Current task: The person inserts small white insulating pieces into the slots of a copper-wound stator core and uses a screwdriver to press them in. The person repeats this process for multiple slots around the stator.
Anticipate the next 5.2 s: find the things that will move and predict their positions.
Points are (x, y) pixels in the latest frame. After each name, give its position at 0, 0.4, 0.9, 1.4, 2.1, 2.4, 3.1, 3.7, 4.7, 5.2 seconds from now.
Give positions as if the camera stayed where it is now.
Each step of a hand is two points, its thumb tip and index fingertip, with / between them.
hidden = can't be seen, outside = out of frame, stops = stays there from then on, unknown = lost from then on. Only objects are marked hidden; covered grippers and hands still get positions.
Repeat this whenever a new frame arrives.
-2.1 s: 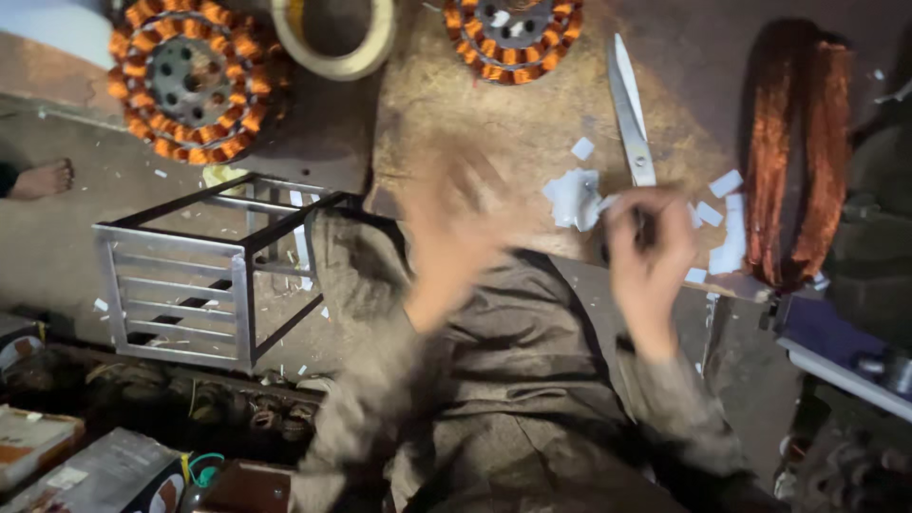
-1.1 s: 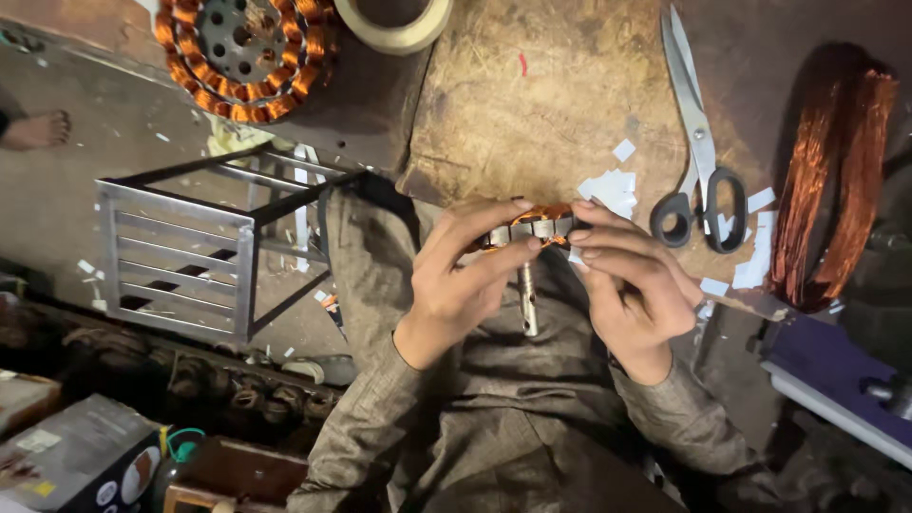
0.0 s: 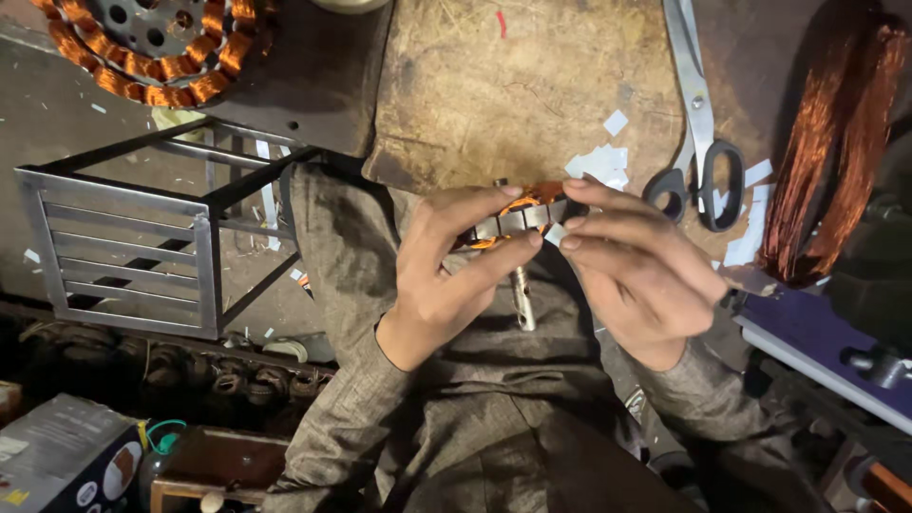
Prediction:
copper-wound stator with shaft: (516, 219) (522, 228) (519, 229) (529, 226) (540, 215) (530, 222) (513, 259) (514, 248) (503, 252) (511, 246)
small white insulating piece: (556, 234) (562, 244) (562, 252) (560, 242) (556, 227) (539, 240) (532, 272) (538, 288) (518, 290) (527, 263)
left hand: (526, 246)/(535, 239) (537, 256)/(539, 247) (527, 256)/(526, 252) (547, 256)/(548, 253) (533, 225)/(526, 201) (526, 245)/(515, 190) (530, 281)/(519, 227) (550, 325)/(520, 250) (521, 312)/(499, 243) (537, 295)/(504, 227)
right hand: (555, 238)/(576, 232) (552, 255)/(568, 244) (559, 271)/(575, 255) (569, 253)/(578, 246) (575, 240)/(587, 233) (554, 240)/(567, 186) (541, 267)/(545, 222) (536, 307)/(547, 239) (530, 296)/(525, 246) (536, 279)/(540, 221)

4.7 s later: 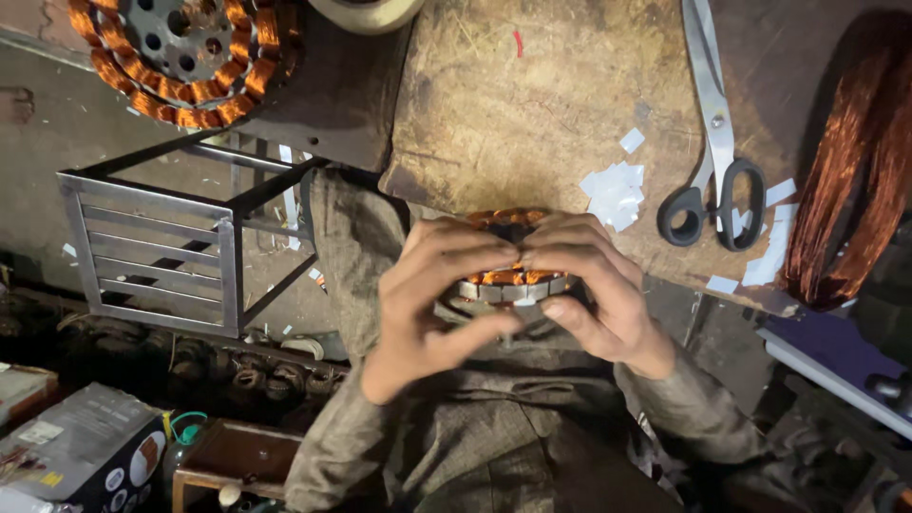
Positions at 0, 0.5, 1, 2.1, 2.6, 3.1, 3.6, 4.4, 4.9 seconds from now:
copper-wound stator with shaft: (510, 264) (519, 258) (521, 257) (556, 203) (530, 127) (530, 127) (530, 127) (530, 127) (556, 206)
small white insulating piece: (524, 301) (535, 274) (541, 291) hidden hidden hidden hidden hidden hidden
small white insulating piece: hidden hidden hidden hidden hidden (580, 268) (566, 277) (625, 247) (606, 230)
left hand: (526, 323)/(507, 253) (544, 307)/(513, 238) (548, 329)/(511, 265) (549, 210)/(555, 185) (467, 168)/(442, 135) (562, 274)/(561, 260) (553, 291)/(556, 277) (517, 174)/(461, 117) (553, 232)/(540, 181)
right hand: (537, 308)/(534, 256) (543, 291)/(550, 231) (544, 309)/(555, 253) (613, 227)/(645, 208) (586, 259)/(630, 223) (579, 277)/(587, 271) (571, 281)/(580, 276) (632, 244)/(632, 235) (610, 232)/(624, 231)

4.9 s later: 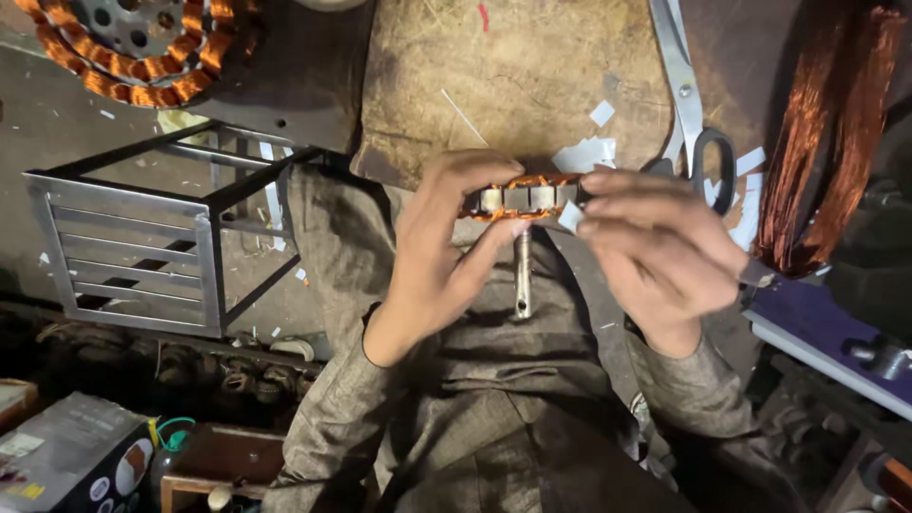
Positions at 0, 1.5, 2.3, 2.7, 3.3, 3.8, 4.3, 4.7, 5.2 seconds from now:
copper-wound stator with shaft: (523, 197) (539, 216) (554, 207) (570, 181) (647, 104) (615, 177) (609, 195) (546, 231) (539, 203)
small white insulating piece: (571, 217) (569, 237) (583, 227) hidden hidden hidden hidden hidden hidden
left hand: (521, 222)/(502, 171) (547, 252)/(538, 193) (561, 246)/(556, 182) (587, 205)/(575, 161) (624, 153)/(610, 114) (616, 228)/(592, 183) (615, 236)/(588, 187) (537, 253)/(522, 206) (539, 228)/(546, 221)
right hand: (576, 218)/(588, 216) (577, 251)/(576, 235) (583, 251)/(581, 238) (630, 197)/(617, 179) (621, 123)/(625, 90) (661, 160)/(670, 124) (633, 166)/(650, 128) (564, 259)/(587, 208) (564, 214)/(593, 214)

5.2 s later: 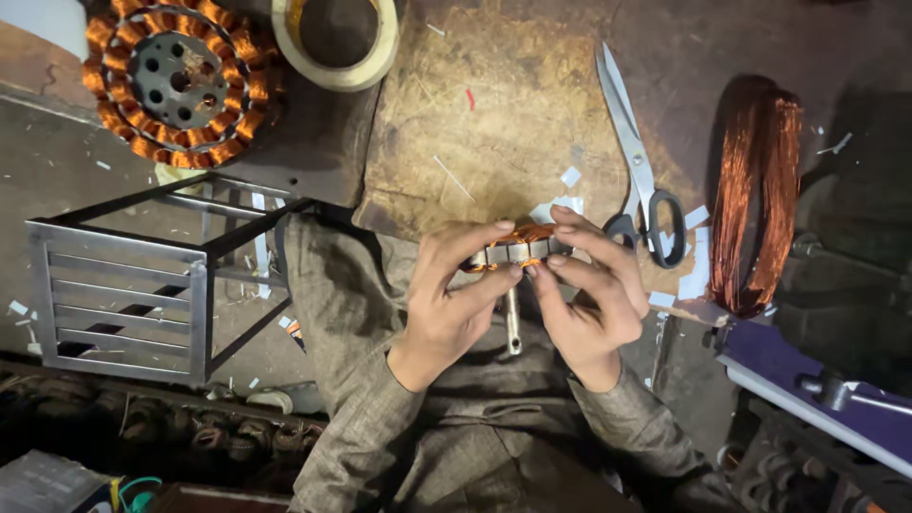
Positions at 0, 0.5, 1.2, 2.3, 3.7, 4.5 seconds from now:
copper-wound stator with shaft: (513, 249) (509, 248) (493, 169) (493, 169) (522, 185) (525, 254)
small white insulating piece: hidden hidden (567, 258) (534, 305) (589, 192) (559, 285)
left hand: (513, 272)/(519, 265) (517, 270)/(521, 263) (462, 250)/(448, 236) (523, 322)/(518, 303) (515, 189)/(482, 143) (535, 284)/(527, 235)
right hand: (535, 260)/(560, 259) (539, 251)/(547, 249) (561, 290)/(578, 270) (536, 303)/(540, 298) (602, 198)/(607, 197) (564, 286)/(579, 279)

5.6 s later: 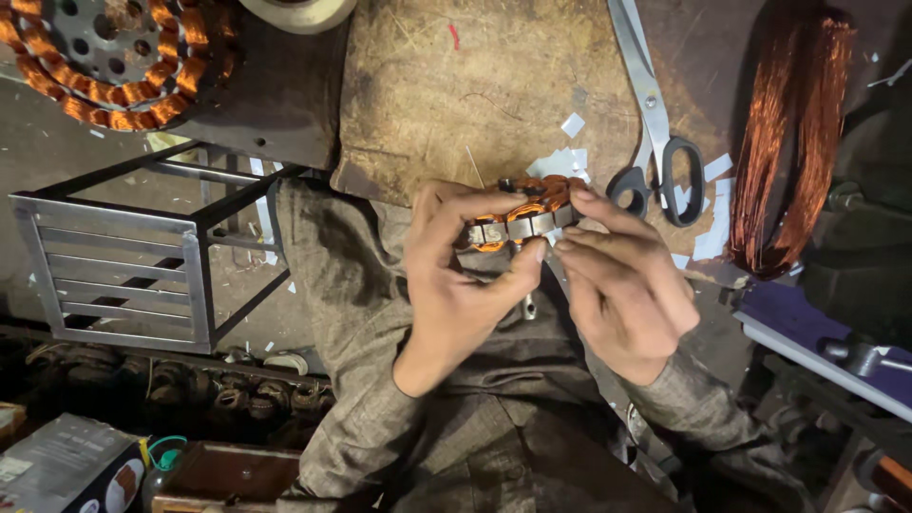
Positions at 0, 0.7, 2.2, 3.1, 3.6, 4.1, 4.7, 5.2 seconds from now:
copper-wound stator with shaft: (519, 221) (530, 240) (481, 127) (481, 127) (481, 127) (518, 180) (540, 215) (553, 216)
small white insulating piece: hidden hidden (546, 269) (537, 271) (534, 273) (578, 180) (587, 250) (599, 239)
left hand: (539, 246)/(511, 203) (551, 282)/(525, 220) (529, 276)/(525, 267) (526, 292)/(517, 271) (530, 289)/(514, 265) (515, 210)/(497, 159) (544, 239)/(543, 232) (554, 244)/(559, 238)
right hand: (560, 238)/(565, 241) (544, 266)/(568, 206) (554, 277)/(554, 265) (545, 272)/(547, 261) (545, 272)/(546, 264) (598, 171)/(611, 171) (597, 246)/(612, 244) (606, 237)/(620, 249)

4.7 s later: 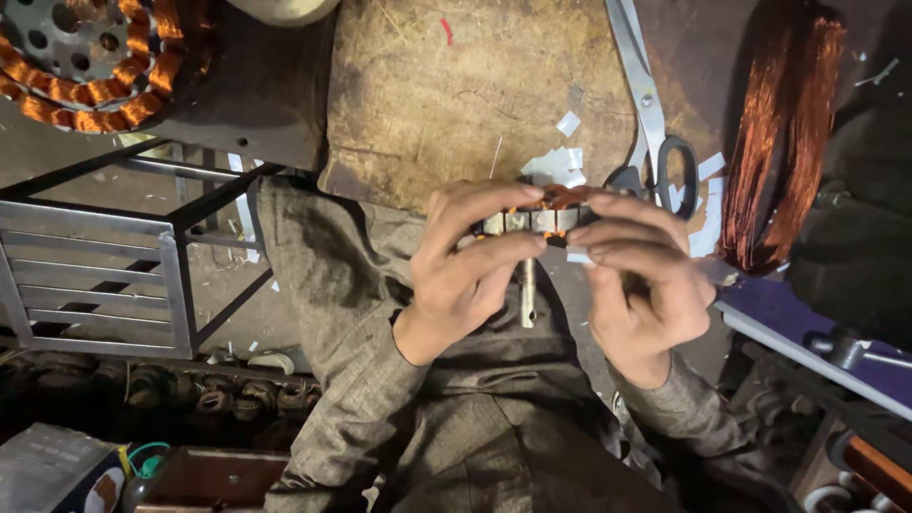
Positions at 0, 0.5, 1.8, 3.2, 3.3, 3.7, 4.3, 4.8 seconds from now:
copper-wound stator with shaft: (530, 218) (543, 219) (554, 203) (521, 231) (524, 225) (490, 192) (461, 212) (438, 121)
small white insulating piece: (579, 255) (590, 242) (590, 226) (532, 260) hidden hidden hidden hidden
left hand: (535, 244)/(535, 238) (544, 249)/(550, 243) (556, 229)/(577, 229) (558, 290)/(504, 233) (529, 262)/(479, 208) (487, 214)/(463, 182) (464, 234)/(455, 228) (424, 97)/(418, 64)
right hand: (589, 251)/(604, 248) (597, 240)/(611, 253) (605, 229)/(603, 221) (544, 275)/(548, 220) (546, 257)/(556, 200) (511, 198)/(544, 174) (490, 217)/(501, 214) (591, 183)/(615, 165)

